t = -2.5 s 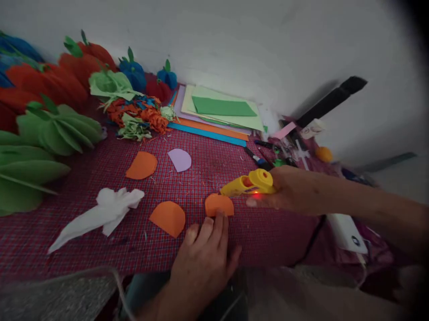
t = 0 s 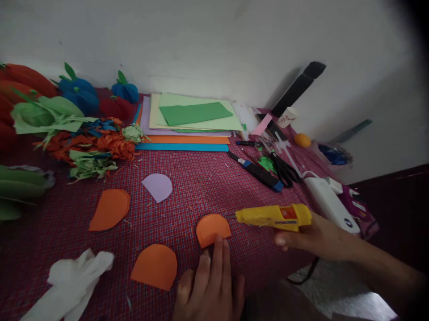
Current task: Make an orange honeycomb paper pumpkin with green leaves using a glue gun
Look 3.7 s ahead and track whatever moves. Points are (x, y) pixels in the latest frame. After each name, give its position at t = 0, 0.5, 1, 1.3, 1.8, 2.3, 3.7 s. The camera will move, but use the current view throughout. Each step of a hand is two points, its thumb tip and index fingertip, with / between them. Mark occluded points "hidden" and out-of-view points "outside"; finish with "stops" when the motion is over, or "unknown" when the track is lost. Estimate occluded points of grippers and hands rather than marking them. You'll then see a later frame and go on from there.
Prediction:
yellow hot glue gun: (276, 217) (275, 218) (278, 217) (280, 224) (288, 238) (288, 251) (273, 231)
right hand: (276, 246)/(271, 239) (272, 243)/(272, 242) (278, 244)/(271, 238) (284, 253)/(275, 245) (285, 259)/(289, 251) (288, 259)/(282, 247) (271, 251)/(277, 245)

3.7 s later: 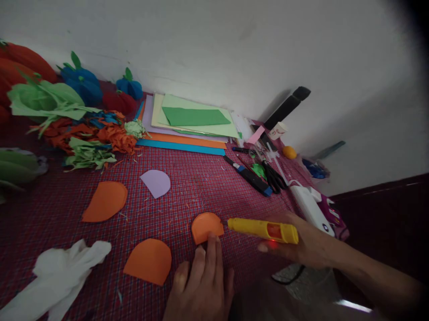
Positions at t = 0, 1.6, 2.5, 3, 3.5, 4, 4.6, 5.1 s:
yellow hot glue gun: (264, 230) (256, 222) (236, 228) (236, 229) (235, 230) (235, 217) (234, 223) (235, 227)
right hand: (262, 247)/(266, 243) (253, 240)/(265, 240) (234, 248)/(242, 242) unknown

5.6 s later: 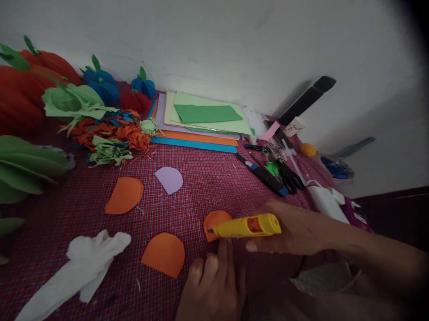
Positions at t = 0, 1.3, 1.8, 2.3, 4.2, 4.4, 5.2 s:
yellow hot glue gun: (249, 227) (255, 211) (268, 217) (277, 227) (284, 211) (297, 213) (312, 258)
left hand: (238, 264)/(233, 241) (237, 264)/(232, 240) (235, 264)/(232, 240) (237, 264)/(234, 239) (240, 269)/(233, 240) (238, 268)/(234, 240) (284, 290)/(289, 266)
right hand: (249, 245)/(257, 243) (253, 230)/(259, 232) (268, 236)/(273, 237) (277, 248)/(287, 250) (284, 238)/(291, 238) (298, 242)/(297, 247) (304, 290)/(295, 268)

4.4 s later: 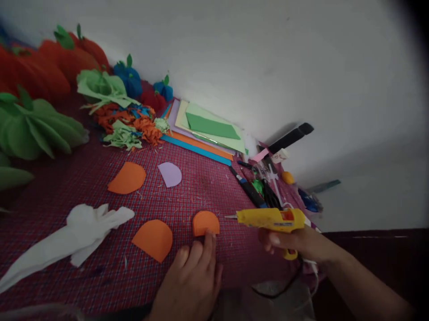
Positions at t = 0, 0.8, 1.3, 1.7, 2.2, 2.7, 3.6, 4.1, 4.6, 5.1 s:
yellow hot glue gun: (272, 219) (279, 251) (273, 265) (276, 253) (257, 222) (255, 219) (252, 218) (255, 219) (259, 225) (262, 227)
long translucent glue stick: (276, 184) (276, 184) (276, 184) (276, 184) (276, 184) (276, 183) outside outside outside (378, 318)
left hand: (217, 263)/(217, 238) (254, 282)/(260, 263) (272, 285)/(279, 289) (277, 276)/(280, 267) (270, 252)/(269, 237) (269, 251)/(267, 239) (268, 249)/(265, 237) (269, 251)/(269, 242) (271, 255)/(276, 246) (272, 257)/(275, 249)
right hand: (270, 241)/(268, 249) (270, 272)/(265, 259) (284, 299)/(270, 252) (283, 282)/(281, 248) (297, 227)/(289, 211) (285, 190)/(284, 187) (334, 279)/(321, 268) (334, 281)/(327, 273) (325, 277)/(323, 267) (321, 269)/(317, 260)

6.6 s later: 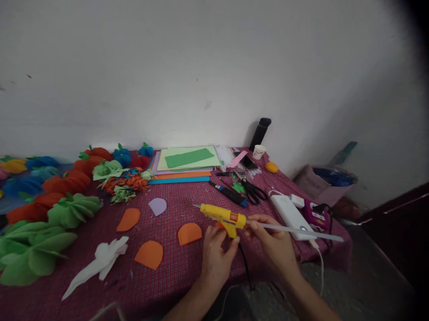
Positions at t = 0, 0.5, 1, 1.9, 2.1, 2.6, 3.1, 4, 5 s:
yellow hot glue gun: (225, 218) (223, 221) (219, 220) (218, 226) (216, 223) (222, 227) (225, 233) (225, 229) (228, 233)
long translucent glue stick: (295, 231) (288, 231) (279, 202) (270, 205) (269, 204) (275, 211) (279, 233) (266, 218) (270, 220)
left hand: (235, 238)/(237, 232) (235, 248)/(234, 233) (201, 258)/(200, 241) stops
right hand: (250, 223)/(248, 220) (220, 236)/(214, 227) (220, 232)/(227, 240) (219, 236)/(228, 244) (217, 233)/(225, 240) (223, 236)/(223, 236) (226, 242)/(226, 239) (221, 239)/(222, 241) (225, 244)/(230, 247)

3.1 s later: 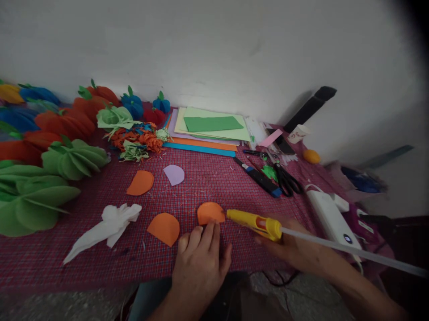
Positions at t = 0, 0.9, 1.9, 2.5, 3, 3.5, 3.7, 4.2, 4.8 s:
yellow hot glue gun: (256, 224) (259, 220) (262, 226) (254, 215) (247, 210) (235, 209) (232, 211) (234, 218) (231, 211)
long translucent glue stick: (354, 251) (342, 230) (346, 232) (338, 221) (329, 212) (317, 207) (313, 204) (313, 198) (311, 192)
right hand: (258, 236)/(256, 231) (255, 233)/(251, 232) (259, 240)/(260, 241) (252, 228)/(247, 224) (244, 221)/(243, 217) (233, 220)/(231, 218) (230, 223)/(226, 219) (235, 231)/(231, 230) (231, 223)/(235, 229)

